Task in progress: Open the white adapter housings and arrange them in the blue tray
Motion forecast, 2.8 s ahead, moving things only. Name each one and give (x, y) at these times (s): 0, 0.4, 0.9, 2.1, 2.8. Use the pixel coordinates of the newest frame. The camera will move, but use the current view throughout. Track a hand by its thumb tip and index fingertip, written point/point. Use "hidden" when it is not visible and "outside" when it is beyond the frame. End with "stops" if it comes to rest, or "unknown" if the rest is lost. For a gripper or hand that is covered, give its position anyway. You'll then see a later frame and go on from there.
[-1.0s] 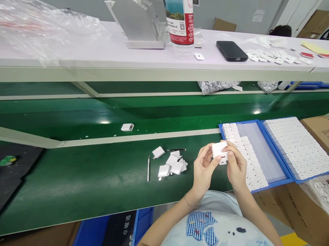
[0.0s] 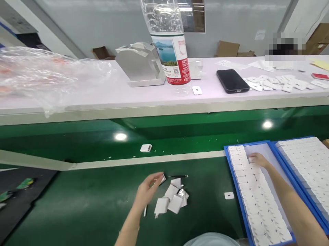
white adapter housing: (146, 148) (158, 153) (178, 161) (227, 223) (231, 235)
white slotted end cap: (229, 195) (229, 195) (226, 198) (228, 231) outside
right hand: (248, 152)/(249, 153) (243, 175)/(238, 172) (230, 195)/(225, 198) (236, 245)/(227, 223) outside/(235, 216)

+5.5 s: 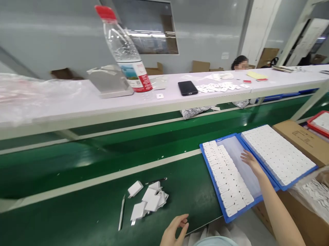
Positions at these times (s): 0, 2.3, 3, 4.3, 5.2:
large bunch of white end caps: hidden (325, 208) (324, 206) outside (291, 144)
left hand: (188, 221)/(189, 217) (320, 197)/(313, 193) (322, 200)/(313, 195) outside (281, 140)/(280, 135)
right hand: (244, 155)/(244, 151) outside (328, 205)/outside outside (283, 151)/(281, 141)

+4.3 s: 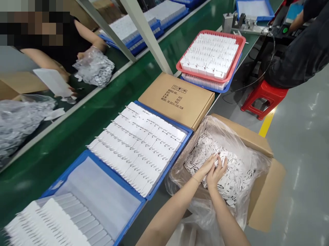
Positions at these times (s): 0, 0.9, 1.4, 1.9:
large bunch of white end caps: (220, 159) outside outside outside
left hand: (219, 156)/(221, 155) outside unknown
right hand: (215, 164)/(218, 156) outside outside outside

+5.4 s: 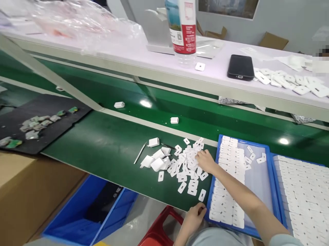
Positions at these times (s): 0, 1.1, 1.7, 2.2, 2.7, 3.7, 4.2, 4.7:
white adapter housing: (174, 120) (174, 120) (174, 120) (174, 120) (174, 120) (213, 145) (211, 168) (205, 177)
small bunch of white end caps: (253, 158) (253, 154) (248, 156) (257, 156) (186, 159) hidden hidden hidden
white slotted end cap: hidden hidden hidden hidden (244, 167) (250, 171) (207, 186) (136, 193)
right hand: (196, 159)/(196, 153) (254, 155)/(253, 152) (246, 152)/(246, 150) (253, 152)/(252, 151) unknown

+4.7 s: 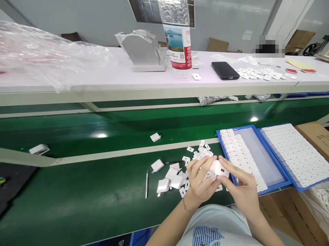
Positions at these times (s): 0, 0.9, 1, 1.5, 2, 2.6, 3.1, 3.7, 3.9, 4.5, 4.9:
white adapter housing: (218, 170) (227, 170) (233, 166) (242, 158) (242, 126) hidden hidden hidden hidden hidden hidden
white adapter housing: (155, 137) (155, 137) (155, 137) (155, 137) (155, 137) (192, 125) (187, 124) (151, 164) (147, 179) (150, 187) (190, 183)
white slotted end cap: (222, 171) (228, 181) hidden hidden hidden hidden hidden hidden hidden hidden hidden
white slotted end cap: hidden hidden hidden hidden hidden hidden hidden (208, 146) (208, 148) (207, 150) (221, 165)
left hand: (220, 172)/(218, 172) (227, 184)/(221, 157) (233, 179)/(225, 155) (240, 168)/(233, 151) (206, 167)/(207, 165) (191, 129)/(189, 128) (193, 140)/(189, 128) (197, 163)/(180, 151) (188, 169)/(172, 161) (191, 173)/(175, 167) (208, 171)/(198, 162)
right hand: (218, 175)/(218, 160) (229, 181)/(227, 159) (239, 177)/(229, 164) (243, 162)/(232, 149) (241, 122)/(240, 121) (211, 140)/(211, 139) (204, 147)/(205, 144) (206, 146)/(207, 143) (206, 147)/(207, 144) (207, 148)/(205, 146) (220, 172)/(220, 156)

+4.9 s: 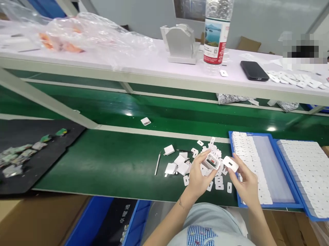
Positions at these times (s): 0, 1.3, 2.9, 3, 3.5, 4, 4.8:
white adapter housing: (212, 162) (220, 171) (248, 135) (247, 136) hidden hidden hidden
white adapter housing: (146, 122) (146, 122) (146, 122) (146, 122) (146, 122) (195, 119) (203, 155)
white slotted end cap: (230, 164) (219, 183) hidden hidden hidden hidden hidden
white slotted end cap: hidden hidden hidden hidden hidden (212, 142) (233, 154)
left hand: (217, 166)/(209, 155) (218, 185)/(217, 160) (192, 159)/(190, 158) (192, 154)/(190, 153) (186, 126)/(187, 121) (193, 136)/(194, 127) (214, 166)/(207, 151)
right hand: (228, 170)/(231, 155) (222, 182)/(225, 160) (249, 132)/(248, 132) (248, 132)/(247, 131) (245, 136)/(244, 132) (210, 143)/(209, 140) (232, 157)/(229, 149)

